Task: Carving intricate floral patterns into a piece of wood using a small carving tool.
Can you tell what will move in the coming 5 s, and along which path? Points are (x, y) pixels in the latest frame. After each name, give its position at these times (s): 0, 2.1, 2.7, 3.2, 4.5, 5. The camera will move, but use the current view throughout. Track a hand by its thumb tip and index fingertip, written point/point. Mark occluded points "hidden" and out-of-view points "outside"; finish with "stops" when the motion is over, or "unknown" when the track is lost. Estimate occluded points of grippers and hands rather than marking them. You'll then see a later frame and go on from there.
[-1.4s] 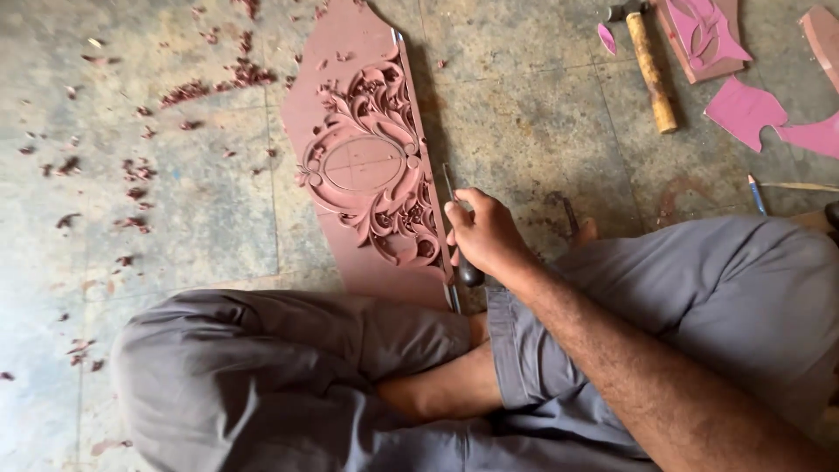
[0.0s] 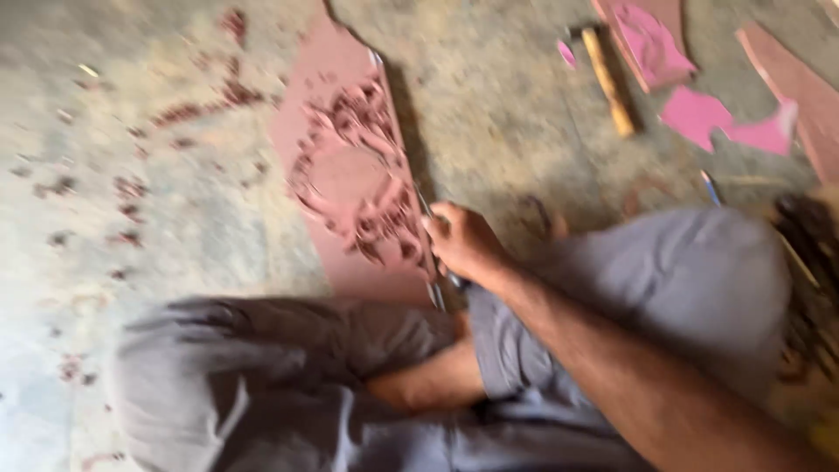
dark-handled carving chisel: (439, 236) (438, 228) (430, 221) (432, 226) (430, 261) (429, 261)
left hand: (255, 240)/(265, 233) (391, 294)/(382, 268) (393, 271)/(383, 224) (398, 282)/(380, 217) (402, 239)/(413, 257) (402, 238)/(412, 258)
right hand: (424, 224)/(428, 218) (428, 234)/(437, 233) (414, 222)/(427, 226) (416, 227)/(430, 233) (420, 259)/(419, 246) (417, 259)/(415, 247)

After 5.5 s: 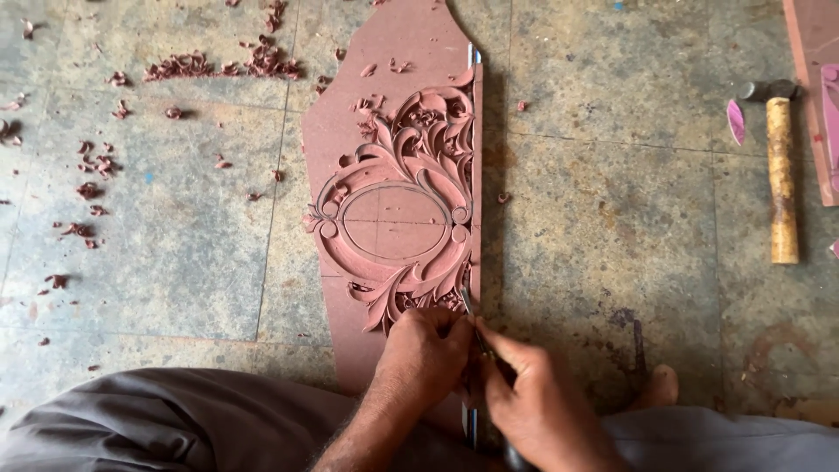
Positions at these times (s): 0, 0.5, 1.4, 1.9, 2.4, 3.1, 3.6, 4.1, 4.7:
dark-handled carving chisel: (489, 361) (502, 359) (479, 353) (491, 355) (471, 348) (474, 355) (477, 351) (468, 347) (466, 343)
left hand: (470, 324)/(475, 342) (480, 322)/(481, 339) (467, 312)/(468, 329) (470, 316)/(475, 331) (462, 307)/(459, 318) (467, 311)/(464, 322) (469, 307)/(463, 321) (472, 300)/(456, 313) (470, 301)/(457, 312)
right hand: (473, 366)/(467, 316) (502, 362)/(490, 323) (478, 356)/(466, 318) (486, 347)/(473, 318) (467, 351)/(464, 309) (482, 355)/(467, 322) (482, 354)/(471, 312) (467, 345)/(474, 290) (472, 343)/(482, 283)

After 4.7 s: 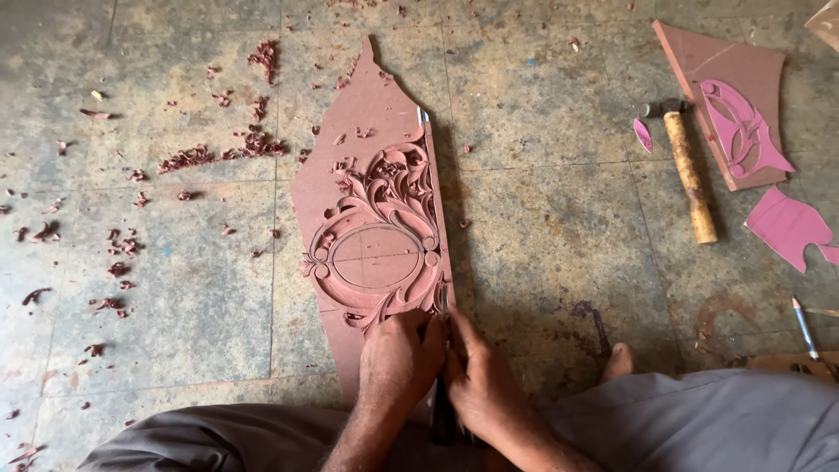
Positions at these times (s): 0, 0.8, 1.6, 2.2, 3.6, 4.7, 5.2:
dark-handled carving chisel: (443, 359) (470, 329) (474, 314) (456, 242) (448, 244) (442, 250) (430, 254)
left hand: (438, 319)/(431, 333) (449, 346)/(425, 297) (417, 364)/(408, 362) (426, 266)/(448, 250) (441, 263)/(450, 242) (435, 269)/(438, 249) (426, 269)/(428, 254)
right hand: (448, 358)/(449, 303) (462, 318)/(474, 289) (475, 330)/(471, 292) (457, 224)/(476, 202) (446, 228)/(441, 236) (437, 231)/(435, 241) (426, 232)/(430, 245)

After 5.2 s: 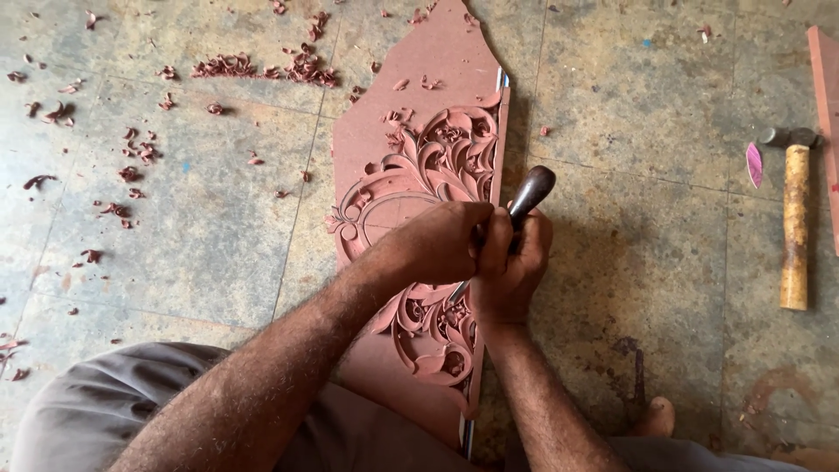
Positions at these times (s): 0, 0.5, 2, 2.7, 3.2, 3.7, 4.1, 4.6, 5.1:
dark-handled carving chisel: (501, 236) (507, 231) (505, 235) (513, 221) (496, 216) (511, 214) (515, 215) (499, 214) (496, 213)
right hand: (505, 212)/(502, 226) (509, 211)/(504, 222) (498, 222)/(508, 211) (506, 212)/(512, 206) (495, 203)/(501, 208) (536, 185)/(519, 198) (523, 194)/(510, 200) (503, 196)/(497, 208) (499, 195)/(496, 205)

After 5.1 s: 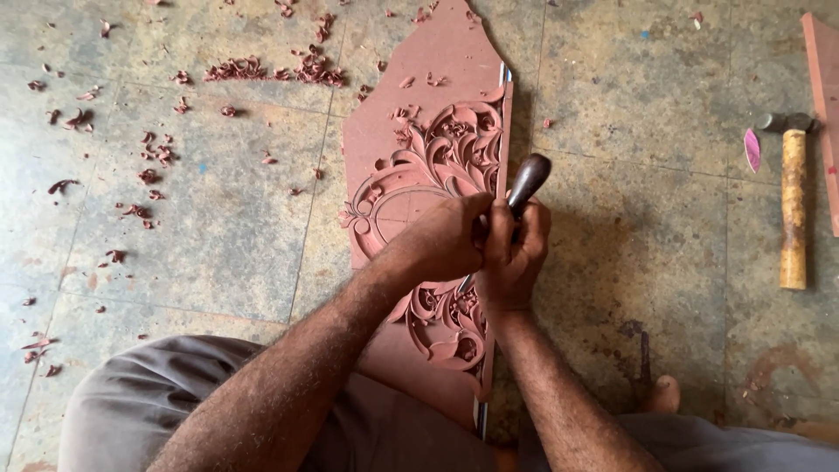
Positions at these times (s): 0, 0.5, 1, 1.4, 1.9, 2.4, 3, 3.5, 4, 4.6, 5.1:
dark-handled carving chisel: (503, 223) (513, 218) (499, 226) (519, 216) (510, 219) (497, 225) (498, 221) (485, 224) (480, 227) (664, 296) (627, 313)
left hand: (488, 244)/(497, 218) (493, 236)/(499, 220) (485, 242)/(489, 227) (505, 231)/(512, 212) (498, 239)/(501, 220) (473, 248)/(483, 231) (477, 243)/(488, 219) (465, 242)/(473, 229) (441, 226)/(470, 216) (470, 330)/(495, 277) (486, 342)/(490, 294)
right hand: (505, 206)/(502, 214) (510, 202)/(505, 210) (503, 208)/(500, 217) (520, 199)/(510, 208) (512, 201)/(507, 201) (492, 208)/(491, 219) (494, 203)/(492, 213) (481, 206)/(486, 214) (526, 216)/(526, 209) (692, 320)/(654, 309) (635, 341)/(614, 324)

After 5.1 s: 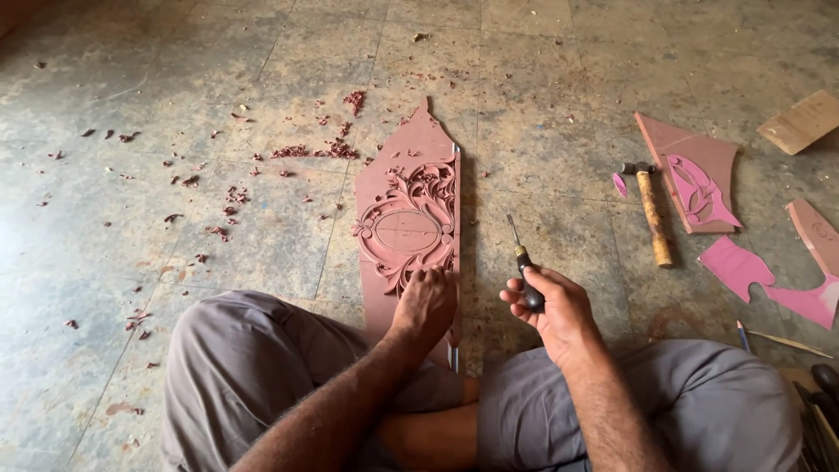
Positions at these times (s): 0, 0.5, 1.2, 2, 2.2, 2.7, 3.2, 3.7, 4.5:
carved reddish wooden panel: (410, 233) (410, 233) (410, 233) (401, 233) (413, 232) (440, 214) (454, 204) (454, 215) (465, 249)
dark-handled carving chisel: (523, 258) (511, 261) (511, 264) (462, 286) (466, 283) (475, 276) (469, 266) (442, 269) (422, 266)
left hand: (444, 312)/(443, 273) (442, 294)/(440, 267) (473, 307)/(454, 294) (371, 277)/(343, 256) (376, 272)/(356, 245) (419, 238)/(390, 215) (408, 221)/(402, 196) (408, 214)/(403, 193) (416, 207)/(423, 202)
right hand: (529, 273)/(519, 271) (513, 276)/(508, 272) (513, 276)/(507, 269) (459, 311)/(462, 309) (460, 305)/(466, 309) (461, 293)/(461, 291) (453, 276)/(452, 277) (429, 279)/(427, 278) (412, 278)/(407, 276)

